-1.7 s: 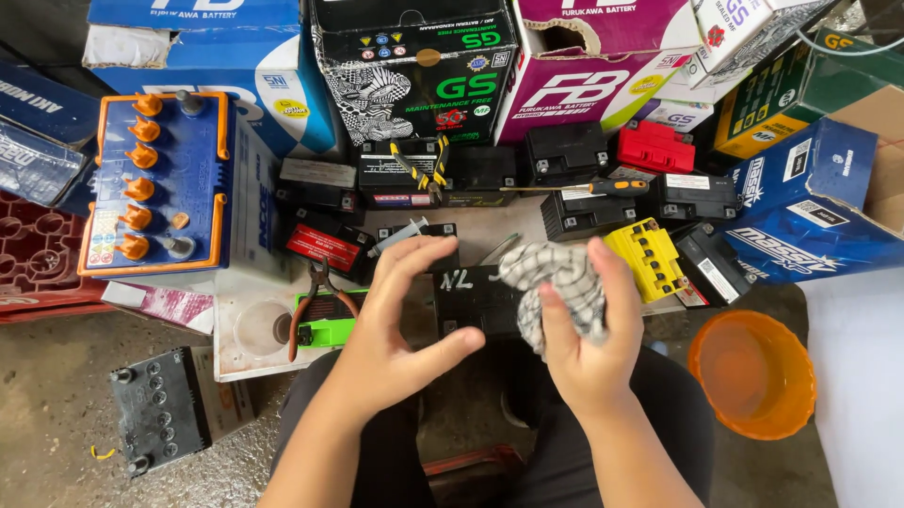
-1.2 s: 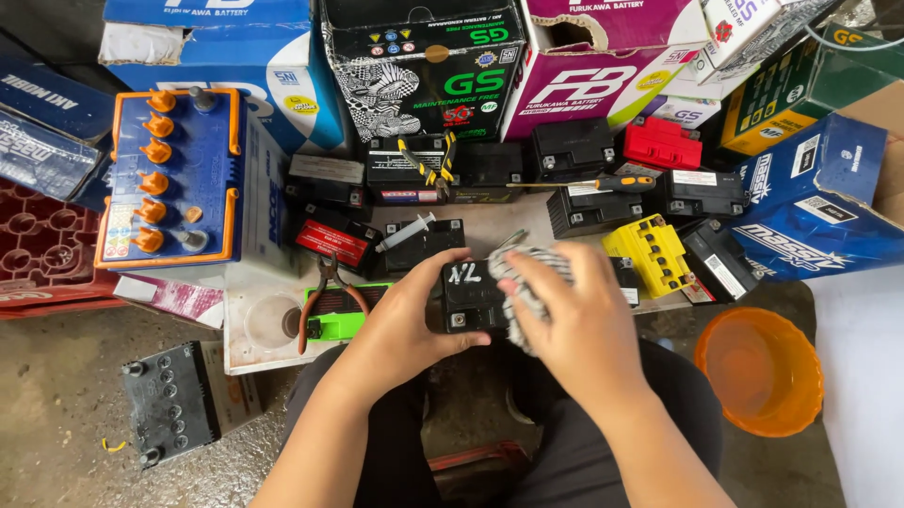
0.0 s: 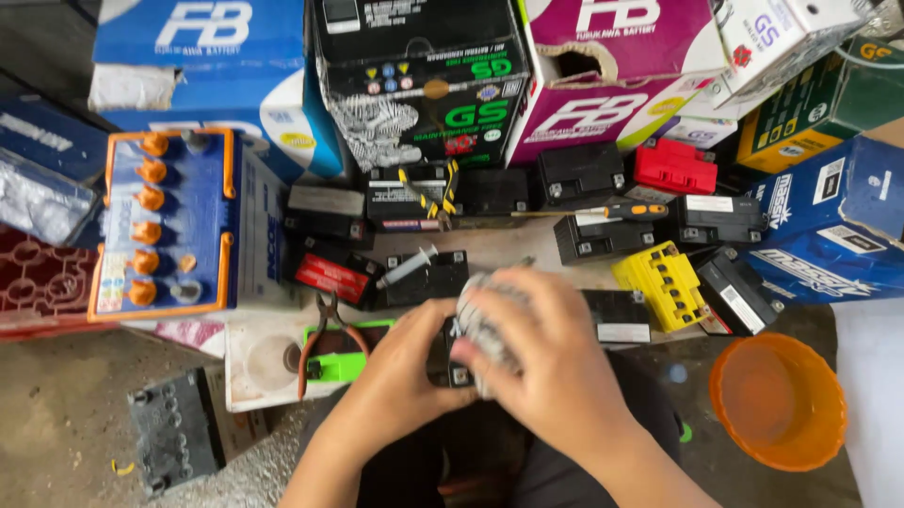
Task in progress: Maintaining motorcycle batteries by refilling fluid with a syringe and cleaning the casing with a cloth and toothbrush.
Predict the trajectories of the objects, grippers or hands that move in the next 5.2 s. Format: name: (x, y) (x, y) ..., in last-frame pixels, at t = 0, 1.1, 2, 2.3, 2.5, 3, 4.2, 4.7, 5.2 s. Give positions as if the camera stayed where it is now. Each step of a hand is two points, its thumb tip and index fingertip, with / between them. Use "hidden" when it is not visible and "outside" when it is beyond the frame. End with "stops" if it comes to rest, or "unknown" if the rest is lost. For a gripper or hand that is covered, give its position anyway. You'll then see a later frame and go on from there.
checkered cloth: (487, 329) (479, 343) (521, 328) (542, 327) (590, 311) (528, 321) (627, 291) (631, 307) (546, 313)
black battery marked 7A: (487, 350) (479, 353) (494, 350) (496, 349) (503, 345) (488, 347) (505, 335) (512, 264) (503, 239)
left hand: (481, 394)/(471, 310) (478, 391)/(464, 319) (487, 406)/(469, 318) (486, 405)/(467, 314) (485, 401)/(471, 313) (502, 400)/(481, 299) (531, 382)/(529, 294) (535, 302)/(511, 216) (528, 272)/(491, 193)
right hand: (457, 352)/(472, 294) (478, 354)/(464, 325) (530, 335)/(512, 291) (549, 331)/(531, 282) (570, 290)/(584, 262) (522, 313)/(522, 273) (639, 256)/(653, 239) (663, 252)/(651, 271) (529, 285)/(542, 275)

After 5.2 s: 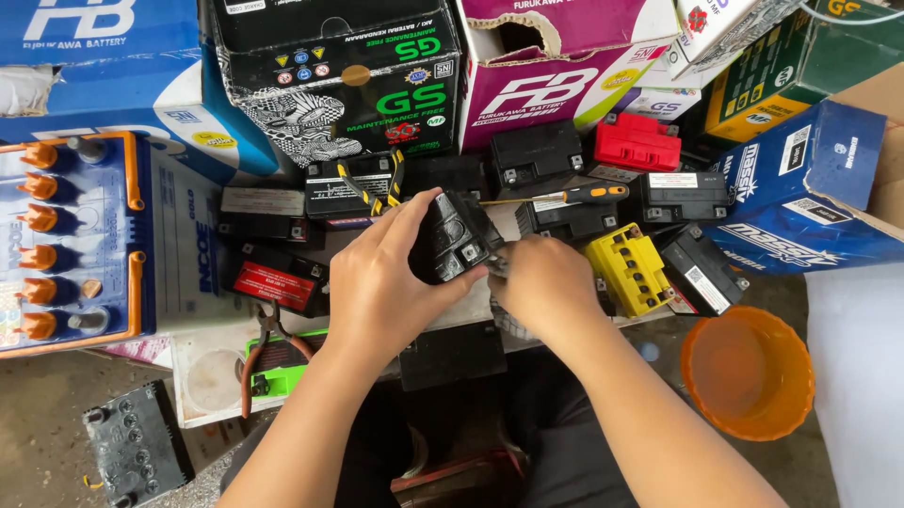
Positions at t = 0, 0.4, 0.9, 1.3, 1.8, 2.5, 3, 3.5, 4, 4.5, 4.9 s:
checkered cloth: (511, 308) (564, 295) (564, 282) (557, 281) (647, 261) (595, 287) (587, 295) (530, 314) (487, 237) (462, 248) (435, 237)
black battery marked 7A: (452, 237) (446, 230) (438, 225) (432, 210) (467, 238) (471, 263) (468, 265) stops
green and white toothbrush: hidden hidden hidden (506, 256) (596, 221) (571, 193) (542, 207) (486, 207) (358, 201) (332, 196) (347, 202)
left hand: (481, 271)/(434, 188) (478, 262)/(431, 184) (470, 251)/(416, 179) (460, 242)/(398, 167) (496, 269)/(460, 192) (492, 295)/(483, 229) (488, 296)/(482, 240) (489, 242)/(490, 197) (383, 210)/(399, 191) (350, 210)/(367, 195) (332, 223)/(352, 208)
right hand: (492, 279)/(506, 267) (474, 265)/(472, 275) (462, 244)/(461, 244) (556, 240)/(541, 232) (643, 223)/(631, 195) (567, 230)/(570, 218) (550, 254)/(563, 238) (492, 265)/(510, 248) (479, 189)/(504, 171) (490, 265)/(461, 233) (457, 251)/(430, 198)

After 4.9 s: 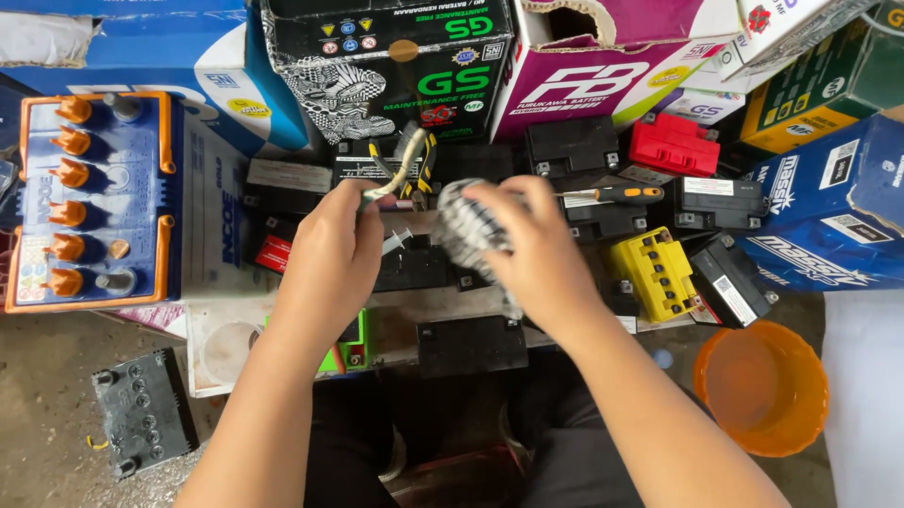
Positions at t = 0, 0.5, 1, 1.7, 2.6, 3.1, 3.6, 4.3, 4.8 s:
checkered cloth: (470, 229) (448, 258) (423, 263) (354, 233) (294, 238) stops
green and white toothbrush: (387, 186) (387, 232) (371, 228) (231, 190) (476, 221) (585, 172) (532, 214) (474, 217) (448, 201)
clear plastic syringe: (395, 241) (383, 248) (349, 224) (254, 157) (415, 216) (469, 235) (432, 208) (427, 181) (434, 186)
left hand: (369, 207)/(389, 193) (375, 267)/(374, 238) (355, 255)/(352, 238) (289, 197)/(283, 175) (466, 268)/(479, 230) (466, 259)/(467, 230) (425, 237)/(424, 207) (422, 215)/(410, 167) (428, 221)/(418, 177)
right hand: (489, 245)/(468, 188) (483, 286)/(446, 250) (456, 273)/(421, 261) (368, 252)/(337, 190) (452, 256)/(460, 246) (573, 198)/(568, 183) (520, 229)/(528, 211) (467, 227)/(480, 217) (446, 210)/(466, 204)

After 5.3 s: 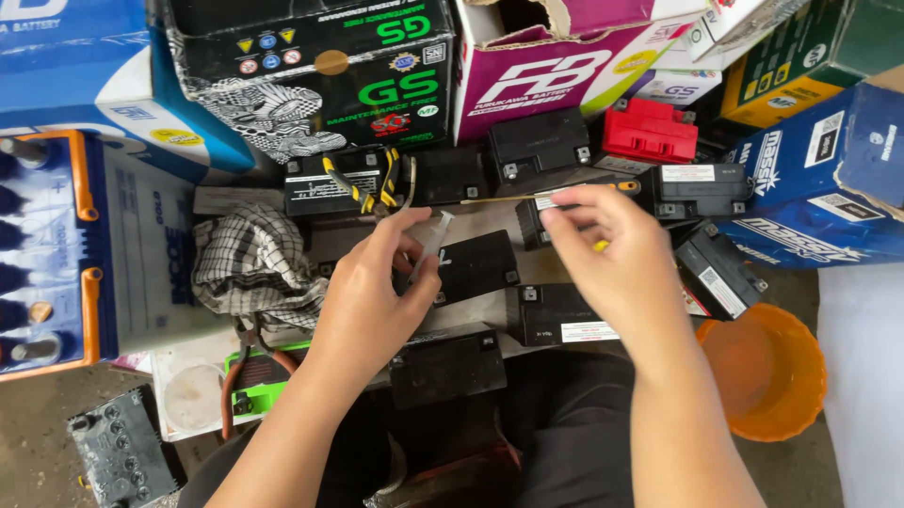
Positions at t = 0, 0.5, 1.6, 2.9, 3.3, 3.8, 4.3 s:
clear plastic syringe: (432, 241) (481, 259) (481, 254) (484, 242) (490, 228) (492, 246) (446, 224)
orange and black screwdriver: (572, 190) (572, 190) (572, 190) (574, 204) (575, 150) (563, 146) (569, 142)
left hand: (428, 264)/(426, 213) (478, 277)/(485, 242) (478, 268)/(484, 242) (483, 256)/(487, 229) (491, 243)/(494, 215) (491, 258)/(495, 234) (447, 239)/(446, 212)
right hand: (550, 218)/(551, 201) (610, 258)/(608, 229) (562, 350)/(539, 284) (582, 214)/(575, 199) (580, 163)/(577, 141) (570, 158)/(560, 131) (529, 193)/(521, 162)

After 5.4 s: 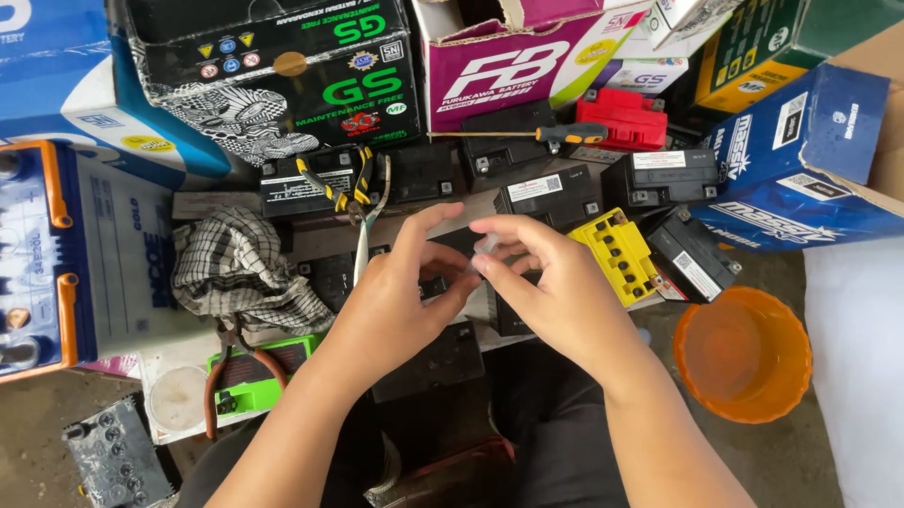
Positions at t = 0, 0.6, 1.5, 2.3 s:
clear plastic syringe: (482, 253) (489, 261) (470, 251) (449, 240)
left hand: (470, 287)/(463, 215) (477, 282)/(501, 226) (466, 265)/(488, 217) (448, 254)/(466, 204)
right hand: (479, 265)/(471, 229) (530, 261)/(527, 238) (539, 250)/(527, 183) (550, 244)/(531, 177)

